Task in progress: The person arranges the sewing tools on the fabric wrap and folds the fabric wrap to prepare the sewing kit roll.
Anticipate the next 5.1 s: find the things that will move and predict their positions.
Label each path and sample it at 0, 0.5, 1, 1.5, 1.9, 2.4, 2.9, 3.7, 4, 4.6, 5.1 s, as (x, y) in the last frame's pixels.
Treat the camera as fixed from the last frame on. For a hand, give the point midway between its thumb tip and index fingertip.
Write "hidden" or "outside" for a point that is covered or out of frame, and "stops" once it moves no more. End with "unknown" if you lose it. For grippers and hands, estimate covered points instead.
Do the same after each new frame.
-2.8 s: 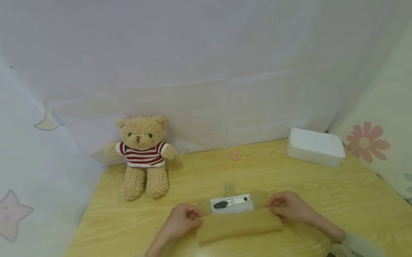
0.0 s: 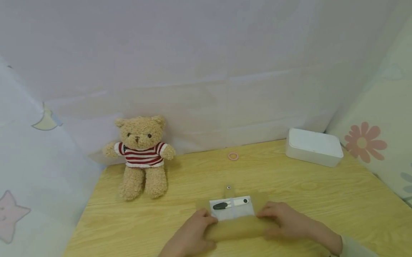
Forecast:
left hand: (211, 234) (206, 233) (205, 228) (202, 216) (202, 214) (202, 216) (221, 215) (223, 208) (224, 209) (227, 211) (228, 212)
right hand: (254, 226) (259, 226) (259, 223) (261, 213) (259, 211) (257, 212) (237, 213) (233, 209) stops

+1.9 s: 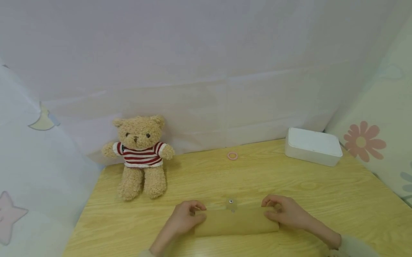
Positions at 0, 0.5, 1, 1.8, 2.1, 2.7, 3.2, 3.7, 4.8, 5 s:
left hand: (201, 214) (201, 216) (221, 215) (222, 207) (223, 209) (227, 211) (227, 212) (226, 212) (227, 216) (227, 217)
right hand: (258, 211) (256, 212) (236, 213) (233, 209) (232, 209) (232, 208) (232, 209) (231, 211) (232, 214) (231, 215)

